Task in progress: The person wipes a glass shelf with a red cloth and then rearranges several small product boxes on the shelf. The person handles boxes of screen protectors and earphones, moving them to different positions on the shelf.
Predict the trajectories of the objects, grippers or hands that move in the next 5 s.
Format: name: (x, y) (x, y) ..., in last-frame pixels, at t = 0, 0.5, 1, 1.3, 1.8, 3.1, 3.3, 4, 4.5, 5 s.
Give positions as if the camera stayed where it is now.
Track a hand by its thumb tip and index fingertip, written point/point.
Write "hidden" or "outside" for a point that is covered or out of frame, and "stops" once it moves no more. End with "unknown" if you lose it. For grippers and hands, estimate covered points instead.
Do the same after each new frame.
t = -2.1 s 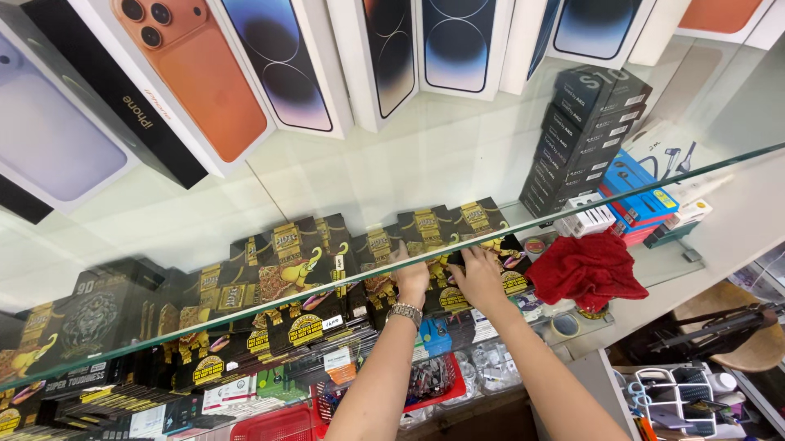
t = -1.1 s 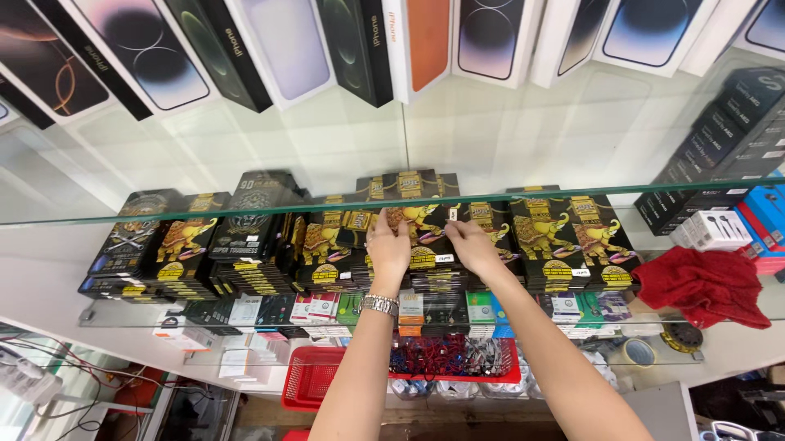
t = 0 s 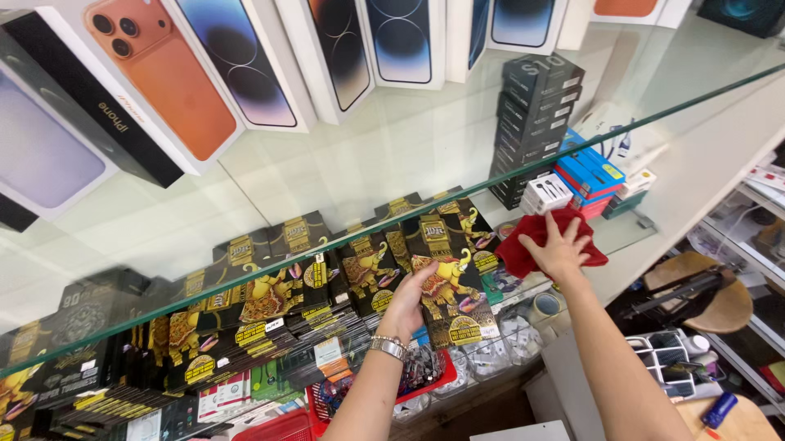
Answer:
red cloth: (548, 243) (483, 292) (491, 272) (502, 276) (518, 284) (552, 243) (539, 234) stops
black and gold elephant screen protector pack: (448, 279) (446, 281) (476, 344) (476, 335) (482, 313) (426, 281) (420, 260) (412, 233) (406, 238) (406, 238)
black and gold elephant screen protector pack: (264, 292) (264, 292) (264, 292) (264, 292) (264, 292) (264, 292) (264, 292) (264, 292) (271, 288) (292, 281)
left hand: (436, 262)/(449, 263) (422, 253)/(454, 260) (468, 306)/(473, 302) (479, 336)/(473, 318) (476, 337)/(476, 322) (415, 282)/(407, 279) (404, 262)/(394, 254) (403, 247)/(377, 237) (313, 281)/(283, 270) (285, 301)/(249, 306)
right hand: (522, 242)/(551, 216) (495, 316)/(498, 262) (488, 278)/(506, 258) (519, 277)/(518, 264) (537, 292)/(541, 277) (540, 245)/(577, 231) (466, 264)/(467, 254) (437, 248)/(442, 225) (339, 259)/(340, 239) (319, 262)/(328, 256)

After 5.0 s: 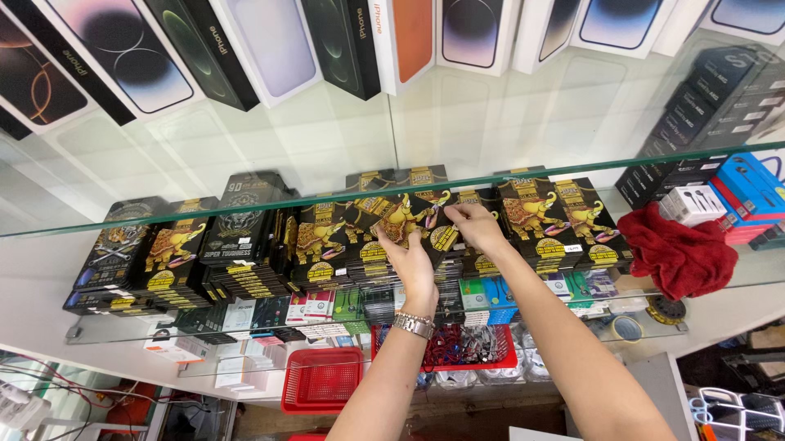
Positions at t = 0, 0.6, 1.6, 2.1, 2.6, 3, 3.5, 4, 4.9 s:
red cloth: (678, 252) (678, 252) (581, 256) (620, 281) (590, 342) (628, 299) (728, 271) (726, 281) (726, 281)
black and gold elephant screen protector pack: (402, 223) (529, 261) (563, 331) (594, 302) (547, 257) (554, 266) (513, 248) (542, 210) (536, 209)
left hand: (417, 232)/(379, 226) (513, 228)/(524, 228) (562, 270)/(571, 280) (591, 325)/(583, 316) (553, 247)/(552, 253) (547, 253)/(550, 265) (498, 240)/(485, 235) (526, 207)/(509, 202) (638, 204)/(615, 186)
right hand: (446, 210)/(451, 208) (614, 253)/(615, 248) (583, 285)/(605, 248) (644, 271)/(624, 277) (612, 324)/(596, 324) (639, 304)/(662, 295) (715, 250)/(744, 258) (566, 221)/(578, 206) (675, 238)/(674, 232)

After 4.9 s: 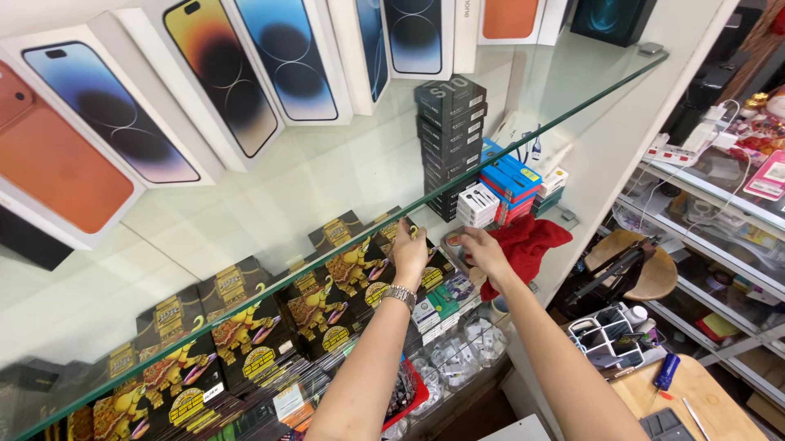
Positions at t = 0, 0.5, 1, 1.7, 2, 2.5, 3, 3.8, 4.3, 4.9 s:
short stack of black S10+ earphone boxes: (450, 120) (457, 124) (453, 124) (445, 154) (398, 223) (322, 323) (318, 333) (315, 318) stops
left hand: (423, 227)/(404, 217) (432, 168)/(446, 166) (426, 149)/(438, 149) (425, 191)/(414, 176) (387, 269)/(371, 250) (323, 380)/(302, 354) (329, 380)/(308, 360) (393, 326)/(398, 323) (451, 227)/(460, 233) (472, 207)/(476, 214)
right hand: (464, 238)/(466, 231) (498, 149)/(495, 143) (491, 130)/(482, 135) (465, 198)/(469, 183) (427, 263)/(430, 246) (364, 351)/(365, 331) (363, 354)/(367, 333) (417, 293)/(417, 292) (516, 220)/(502, 232) (507, 212)/(489, 225)

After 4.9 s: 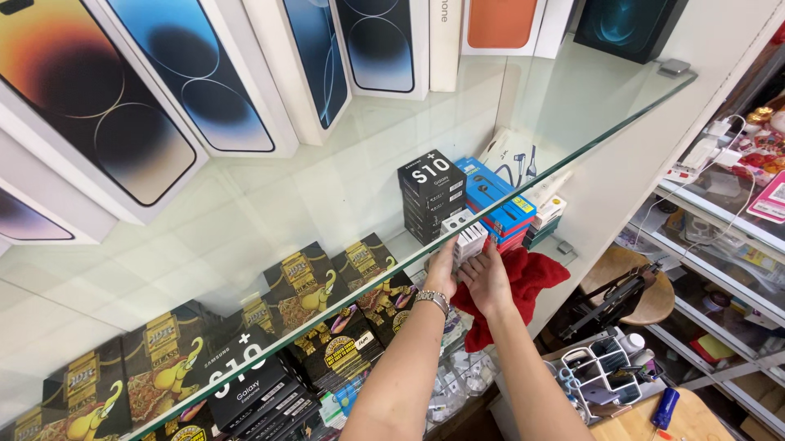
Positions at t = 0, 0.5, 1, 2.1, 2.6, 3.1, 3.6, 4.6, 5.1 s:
tall stack of black S10+ earphone boxes: (432, 195) (432, 195) (432, 195) (432, 195) (432, 195) (432, 195) (429, 198) (433, 188) (425, 216)
stack of small white earphone boxes: (464, 235) (462, 238) (450, 245) (378, 366) (361, 373) (353, 386) stops
left hand: (455, 233)/(459, 239) (466, 236)/(462, 244) (454, 249)/(441, 243) (351, 397)/(369, 388) (343, 404)/(320, 379) (404, 270)/(414, 266) (409, 235)/(405, 224) (396, 237)/(400, 234) (401, 225)/(380, 217)
right hand: (493, 242)/(474, 252) (492, 245)/(474, 255) (484, 251)/(471, 251) (389, 381)/(381, 375) (406, 347)/(411, 335) (484, 259)/(464, 266) (476, 223)/(454, 234) (443, 222)/(448, 217) (442, 247)/(451, 233)

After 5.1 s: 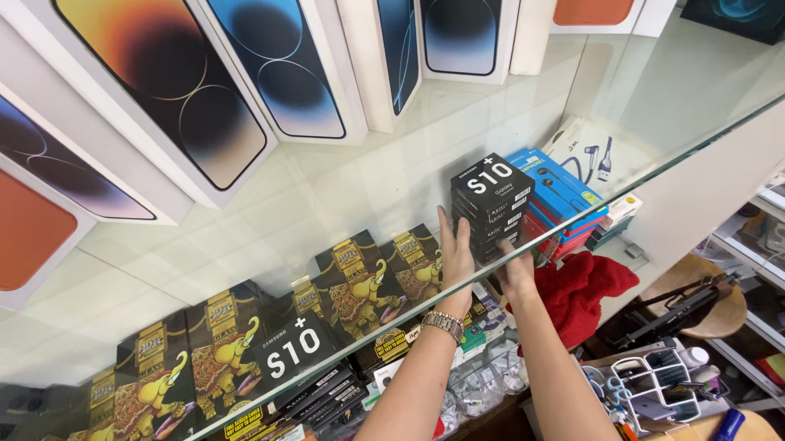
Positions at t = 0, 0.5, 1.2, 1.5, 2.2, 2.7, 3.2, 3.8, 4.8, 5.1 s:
red cloth: (585, 292) (585, 292) (585, 292) (585, 292) (569, 283) (528, 284) (480, 229) (481, 224) (588, 291) (509, 285)
tall stack of black S10+ earphone boxes: (491, 208) (509, 267) (394, 328) (388, 323) (370, 304) stops
left hand: (466, 217)/(440, 206) (451, 276)/(459, 259) (344, 346)/(353, 318) (349, 345)/(353, 313) (467, 381)/(467, 369) (490, 298)/(466, 272) (504, 321)/(471, 288) (493, 309)/(470, 282) (489, 310)/(470, 293) (490, 310)/(469, 286)
right hand: (500, 241)/(510, 226) (516, 304)/(538, 276) (421, 351)/(434, 322) (411, 348)/(421, 321) (502, 301)/(550, 269) (511, 321)/(511, 290) (469, 244)/(472, 218) (467, 242)/(471, 215) (570, 316)/(582, 303) (505, 314)/(506, 291)

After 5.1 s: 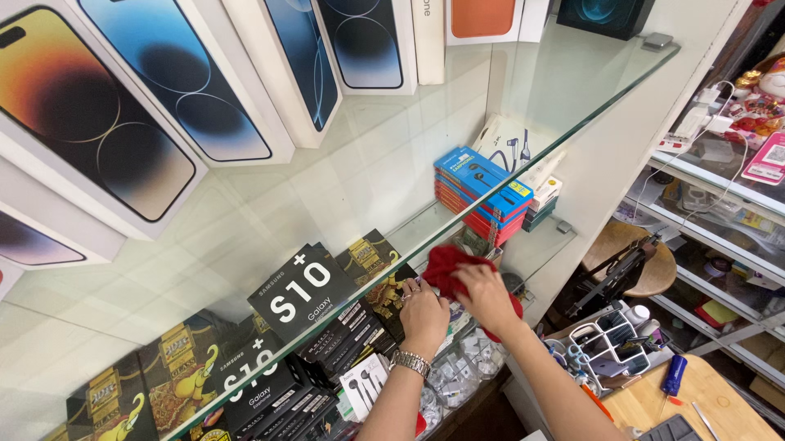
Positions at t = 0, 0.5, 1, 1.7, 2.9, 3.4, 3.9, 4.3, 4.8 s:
red cloth: (456, 272) (458, 276) (476, 334) (436, 261) (439, 274) stops
stack of blue and red earphone boxes: (483, 194) (483, 194) (483, 194) (483, 194) (470, 203) (481, 212) (505, 220) (464, 288) (402, 297)
left hand: (440, 297)/(418, 279) (441, 317)/(427, 289) (365, 401)/(369, 389) (420, 335)/(410, 316) (463, 218)/(463, 216) (486, 227)/(491, 233) (517, 264)/(495, 255) (461, 352)/(458, 324) (401, 325)/(418, 317)
right hand: (454, 298)/(452, 276) (461, 306)/(457, 283) (485, 305)/(484, 299) (434, 252)/(451, 234) (528, 217)/(506, 222) (514, 222)/(509, 237) (554, 254)/(537, 255) (497, 333)/(486, 334) (425, 316)/(421, 322)

